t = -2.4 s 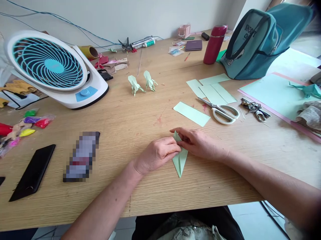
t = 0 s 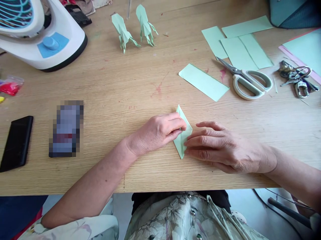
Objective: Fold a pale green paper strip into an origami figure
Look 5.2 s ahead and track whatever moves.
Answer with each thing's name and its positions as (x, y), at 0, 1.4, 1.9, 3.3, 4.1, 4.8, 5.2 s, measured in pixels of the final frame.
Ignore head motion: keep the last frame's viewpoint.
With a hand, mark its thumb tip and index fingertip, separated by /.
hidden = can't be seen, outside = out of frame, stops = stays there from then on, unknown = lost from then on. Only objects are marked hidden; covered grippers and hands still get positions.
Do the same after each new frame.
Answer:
left hand: (179, 129)/(185, 134) (179, 149)/(184, 137) (177, 155)/(185, 136) (175, 128)/(177, 126) (185, 130)/(177, 120) (185, 122)/(171, 126) (180, 114)/(168, 125)
right hand: (203, 158)/(186, 157) (200, 163)/(186, 161) (200, 168)/(187, 166) (197, 127)/(192, 119) (191, 130)/(194, 128) (179, 135)/(189, 137) (179, 136)/(197, 138)

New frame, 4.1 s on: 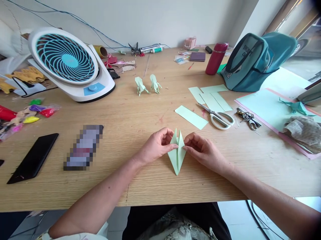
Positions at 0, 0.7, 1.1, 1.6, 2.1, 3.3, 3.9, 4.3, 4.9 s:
folded pale green paper diamond: (177, 152) (176, 149) (178, 149) (181, 147) (181, 146) (182, 149) (180, 153) (180, 153) (179, 157)
left hand: (180, 147)/(175, 140) (179, 141)/(170, 144) (176, 135)/(168, 143) (181, 145)/(169, 145) (178, 137)/(173, 144) (177, 136)/(174, 142) (179, 145)/(176, 148) (179, 145)/(177, 148) (181, 150)/(178, 153)
right hand: (184, 147)/(186, 147) (176, 151)/(183, 153) (175, 152)/(188, 154) (178, 149)/(188, 155) (180, 147)/(190, 154) (180, 149)/(187, 155) (179, 155)/(188, 158) (179, 155)/(187, 159) (178, 158)/(186, 161)

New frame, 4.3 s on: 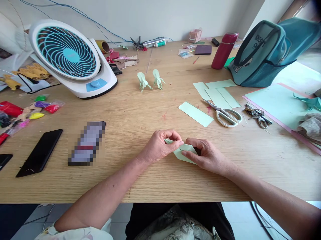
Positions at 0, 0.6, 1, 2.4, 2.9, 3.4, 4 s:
folded pale green paper diamond: (184, 151) (183, 155) (182, 151) (192, 138) (194, 146) (190, 150) (186, 151)
left hand: (183, 143)/(180, 146) (185, 147)/(182, 150) (179, 130)/(180, 145) unknown
right hand: (182, 153)/(191, 157) (182, 156)/(190, 160) (182, 154)/(191, 158) (191, 136)/(195, 144) (190, 148)/(197, 152) (189, 143)/(186, 146) (192, 161)/(186, 156)

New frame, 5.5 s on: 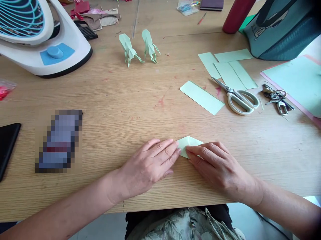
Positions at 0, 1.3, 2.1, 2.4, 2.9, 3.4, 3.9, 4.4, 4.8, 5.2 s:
left hand: (172, 166)/(180, 151) (179, 151)/(181, 156) (170, 151)/(172, 154) (170, 148)/(169, 153) (168, 149)/(169, 153) (166, 149)/(167, 153) (166, 148)/(166, 153) (177, 153)/(175, 156) (174, 152)/(169, 155) (169, 151)/(167, 156)
right hand: (197, 162)/(187, 158) (194, 156)/(191, 158) (194, 153)/(192, 158) (192, 152)/(192, 155) (192, 153)/(193, 159) (193, 153)/(194, 158) (193, 154)/(193, 157) (194, 156)/(192, 159) (195, 154)/(194, 158) (194, 153)/(196, 156)

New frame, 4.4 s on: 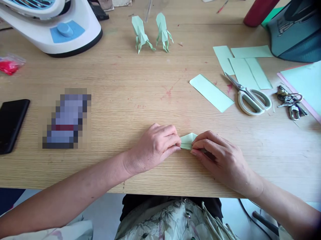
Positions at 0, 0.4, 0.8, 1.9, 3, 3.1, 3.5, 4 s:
left hand: (180, 145)/(178, 147) (177, 144)/(172, 146) (172, 142)/(169, 146) (171, 140)/(170, 146) (170, 139)/(170, 145) (170, 139)/(170, 145) (170, 139)/(168, 145) (169, 140)/(167, 146)
right hand: (196, 150)/(194, 152) (197, 148)/(196, 152) (197, 147)/(199, 150) (199, 151)/(185, 146) (201, 152)/(188, 146) (202, 153)/(187, 146) (202, 153)/(188, 147) (203, 153)/(187, 144)

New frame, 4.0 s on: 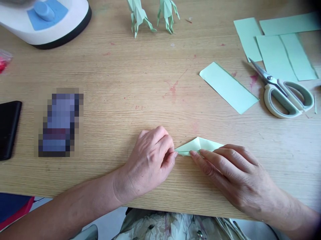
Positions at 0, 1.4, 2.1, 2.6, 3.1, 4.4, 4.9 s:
left hand: (172, 148)/(170, 156) (180, 183)/(203, 166) (191, 189)/(195, 155) (194, 191)/(194, 156) (194, 187)/(193, 154) (200, 196)/(193, 153) (207, 203)/(199, 151)
right hand: (215, 169)/(195, 155) (201, 165)/(190, 158) (207, 152)/(204, 157) (207, 153)/(209, 160) (207, 151)/(212, 160) (212, 171)/(199, 157) (230, 180)/(213, 167)

